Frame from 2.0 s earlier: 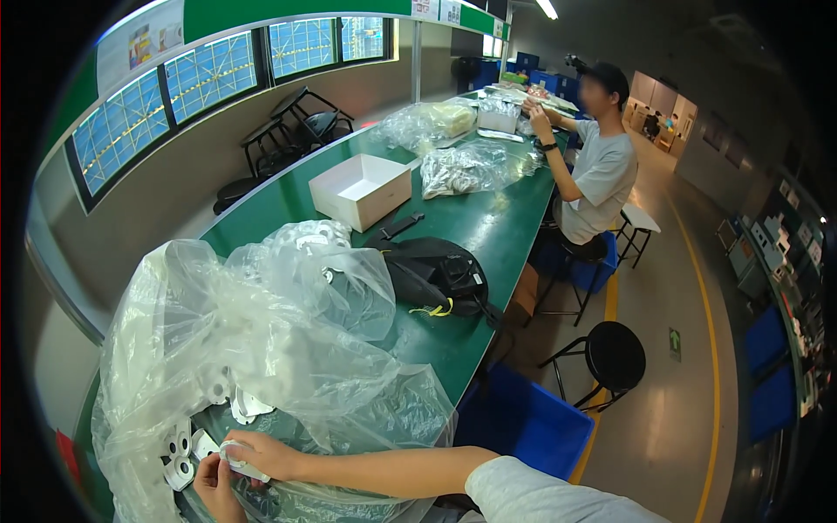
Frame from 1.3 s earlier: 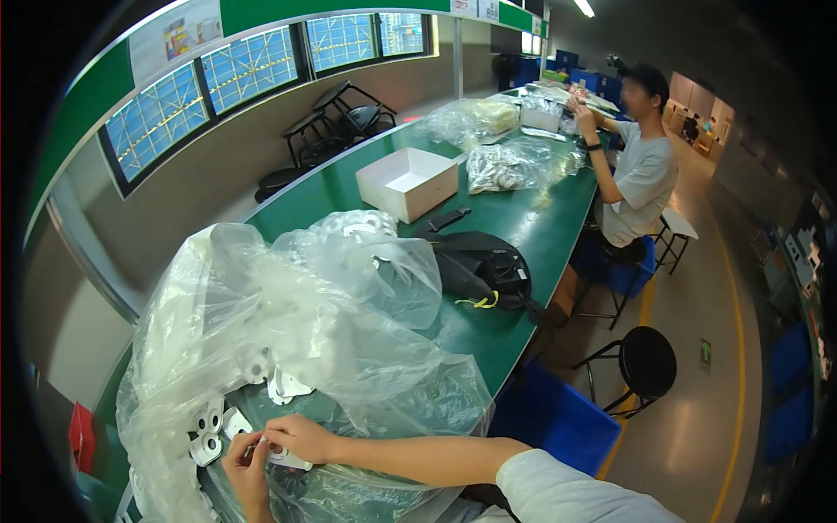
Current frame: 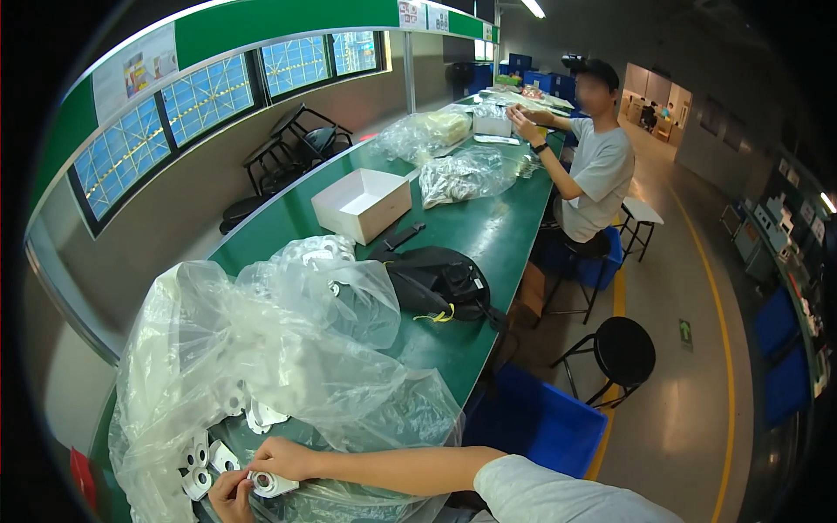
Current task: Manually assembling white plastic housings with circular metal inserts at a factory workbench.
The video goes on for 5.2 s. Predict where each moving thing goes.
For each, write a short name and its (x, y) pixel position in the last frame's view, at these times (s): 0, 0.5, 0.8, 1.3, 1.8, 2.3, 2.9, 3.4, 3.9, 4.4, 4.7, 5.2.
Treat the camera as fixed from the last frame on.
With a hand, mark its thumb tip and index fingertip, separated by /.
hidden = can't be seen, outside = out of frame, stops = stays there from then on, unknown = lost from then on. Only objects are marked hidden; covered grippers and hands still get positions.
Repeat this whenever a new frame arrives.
white plastic housing: (271, 484) (264, 478) (269, 479) (274, 479) (263, 476) (260, 471) (263, 475) (261, 477) (265, 477) (255, 474) (245, 475) (243, 472)
right hand: (253, 467)/(265, 472) (253, 469)/(259, 469) (253, 463)/(259, 466) (255, 459)/(267, 463) (251, 460)/(257, 461) (253, 454)/(259, 458) (252, 460)/(259, 462) (254, 464)/(260, 465) (254, 464)/(260, 466) (253, 464)/(257, 466) (248, 471)/(250, 470) (246, 468)/(248, 468)

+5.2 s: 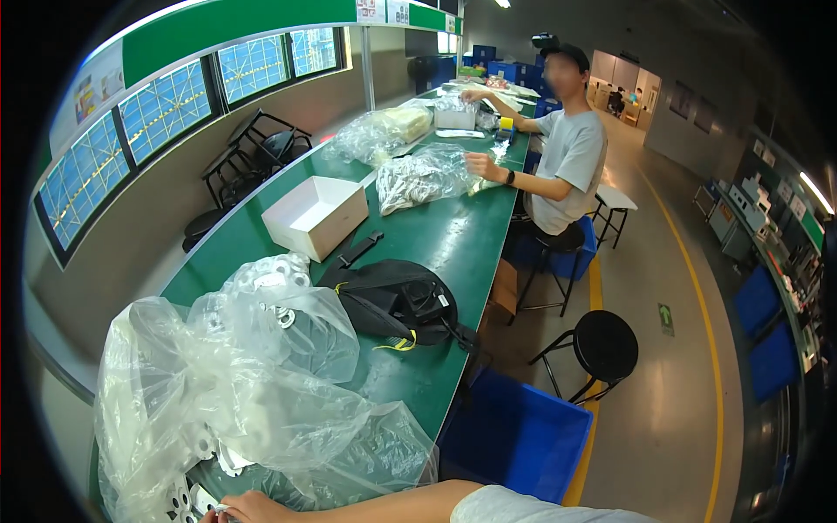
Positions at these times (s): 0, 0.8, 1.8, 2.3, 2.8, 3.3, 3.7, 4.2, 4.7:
white plastic housing: (225, 514) (220, 513) (230, 510) (231, 519) outside (251, 519) (242, 511) (238, 515) (223, 504)
left hand: (219, 515)/(214, 513) (212, 517)/(214, 511) (221, 512)/(220, 514) (217, 517)/(209, 510) outside/(230, 518) (233, 519)/(230, 514) (233, 521)/(231, 515) (221, 516)/(219, 510) (220, 513)/(212, 504)
right hand: (227, 510)/(230, 509) (228, 513)/(213, 502) (240, 510)/(227, 502) (231, 511)/(232, 509) (232, 508)/(244, 514) (233, 508)/(245, 509) (239, 517)/(240, 507) (231, 509)/(233, 508) (229, 507)/(222, 500)

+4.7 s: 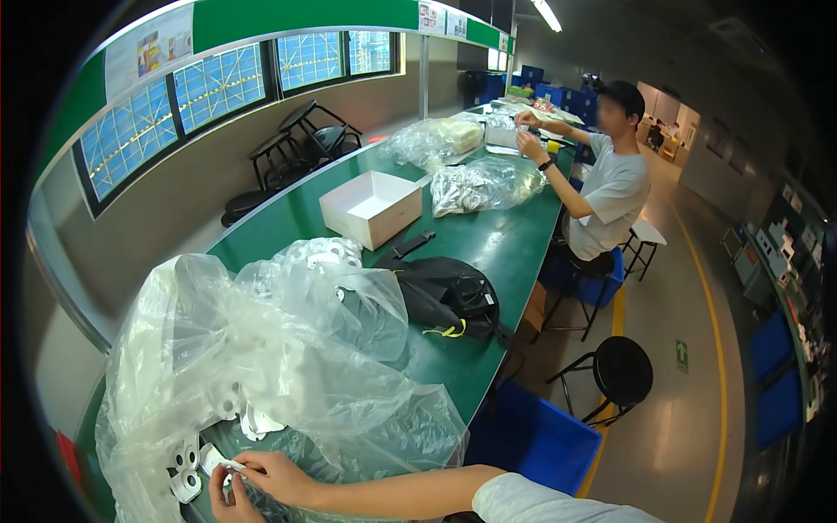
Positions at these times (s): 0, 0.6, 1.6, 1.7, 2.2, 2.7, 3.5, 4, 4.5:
white plastic housing: (235, 468) (237, 471) (232, 479) (233, 478) (232, 479) (234, 480) (251, 479) (259, 485) (264, 494)
left hand: (230, 477)/(222, 467) (231, 478)/(223, 472) (215, 479)/(215, 473) (216, 479)/(217, 473) (222, 482)/(219, 474) (215, 478)/(218, 475) (233, 483)/(228, 476) (238, 487)/(235, 480) (245, 494)/(239, 489)
right hand: (242, 472)/(236, 464) (242, 474)/(233, 467) (242, 483)/(235, 476) (243, 483)/(238, 477) (243, 481)/(237, 478) (243, 481)/(238, 478) (243, 475)/(239, 469) (246, 477)/(248, 474) (250, 486)/(254, 483)

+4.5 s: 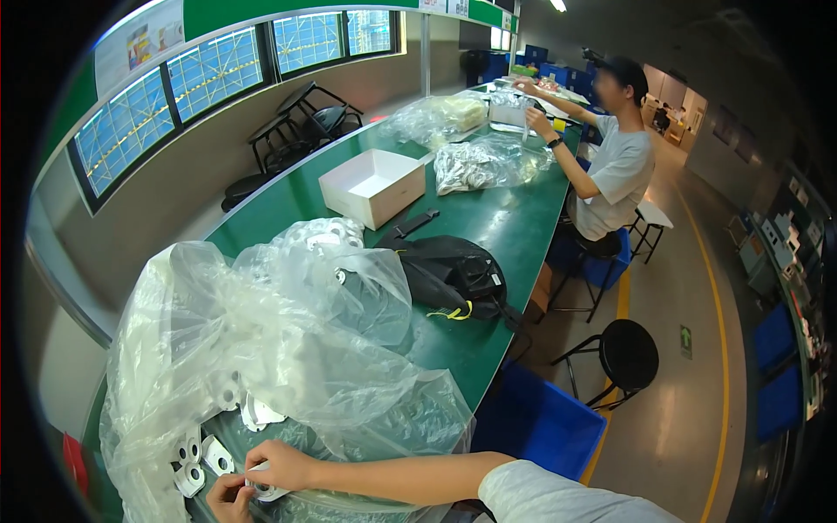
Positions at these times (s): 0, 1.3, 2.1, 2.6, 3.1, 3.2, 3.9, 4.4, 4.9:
white plastic housing: (265, 485) (252, 488) (263, 471) (273, 481) (276, 484) (278, 485) (261, 478) (270, 469) (258, 463)
left hand: (247, 486)/(241, 481) (239, 487)/(233, 481) (252, 476)/(239, 471) (261, 484)/(245, 477) (258, 490)/(245, 478) (259, 491)/(247, 479) (253, 485)/(240, 481) (250, 472)/(242, 461) (254, 474)/(249, 460)
right hand: (251, 478)/(255, 475) (244, 466)/(245, 472) (254, 462)/(252, 465) (257, 471)/(258, 472) (257, 469)/(260, 475) (258, 467)/(263, 477) (264, 475)/(248, 473) (257, 447)/(253, 454) (270, 461)/(262, 434)

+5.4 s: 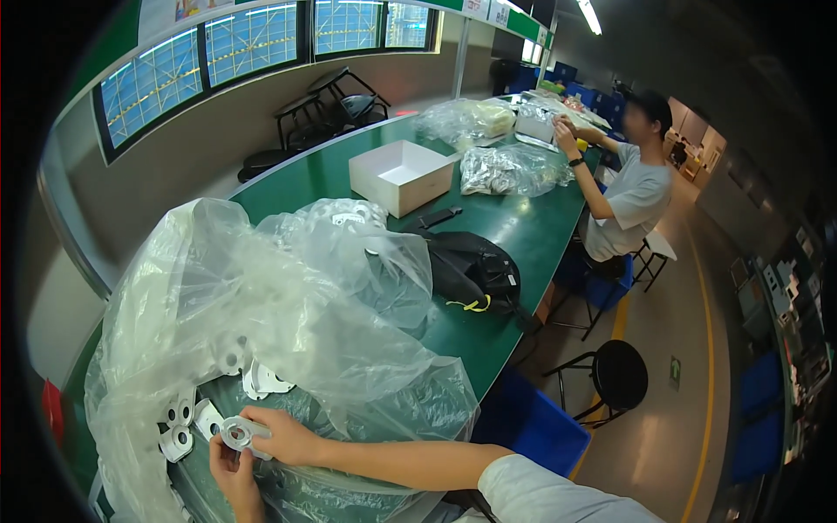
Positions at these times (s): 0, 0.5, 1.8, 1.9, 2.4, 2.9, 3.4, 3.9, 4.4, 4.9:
white plastic housing: (209, 420) (209, 420) (209, 420) (209, 420) (212, 418) (227, 429) (215, 422) (233, 412) (211, 436) (260, 436)
circular metal insert: hidden hidden hidden hidden hidden hidden hidden hidden (375, 256) (391, 340)
right hand: (254, 440)/(242, 423) (259, 435)/(254, 411) (250, 427)/(258, 442) (260, 423)/(266, 435) (355, 362)/(355, 372) (353, 254)/(350, 246) (361, 258)/(362, 252) (368, 271)/(369, 263) (380, 262)/(385, 267) (405, 339)/(394, 347)

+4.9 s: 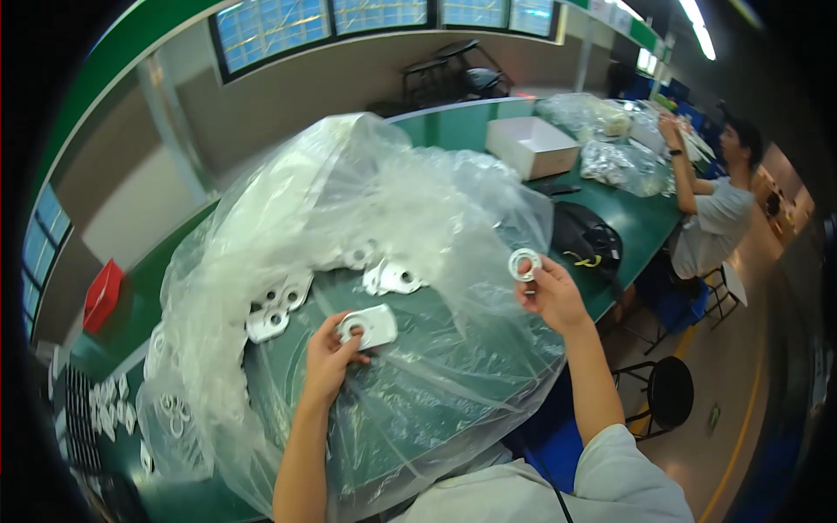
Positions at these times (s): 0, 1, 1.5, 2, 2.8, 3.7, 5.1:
circular metal insert: (524, 264) (374, 316) (359, 325) (369, 318) (367, 315) (362, 320) (364, 322)
thin white plastic ring: hidden hidden hidden hidden (227, 366) (358, 320) (362, 320)
left hand: (359, 338)/(355, 312) (371, 332)/(368, 310) (354, 327)/(357, 312) (178, 426)/(176, 423) (213, 371)/(210, 357) (341, 321)/(342, 312) (348, 328)/(351, 317)
right hand: (536, 266)/(525, 271) (381, 307)/(379, 306) (367, 323)/(355, 312) (371, 315)/(363, 318) (376, 299)/(361, 316) (371, 332)/(354, 317) (371, 338)/(352, 315)

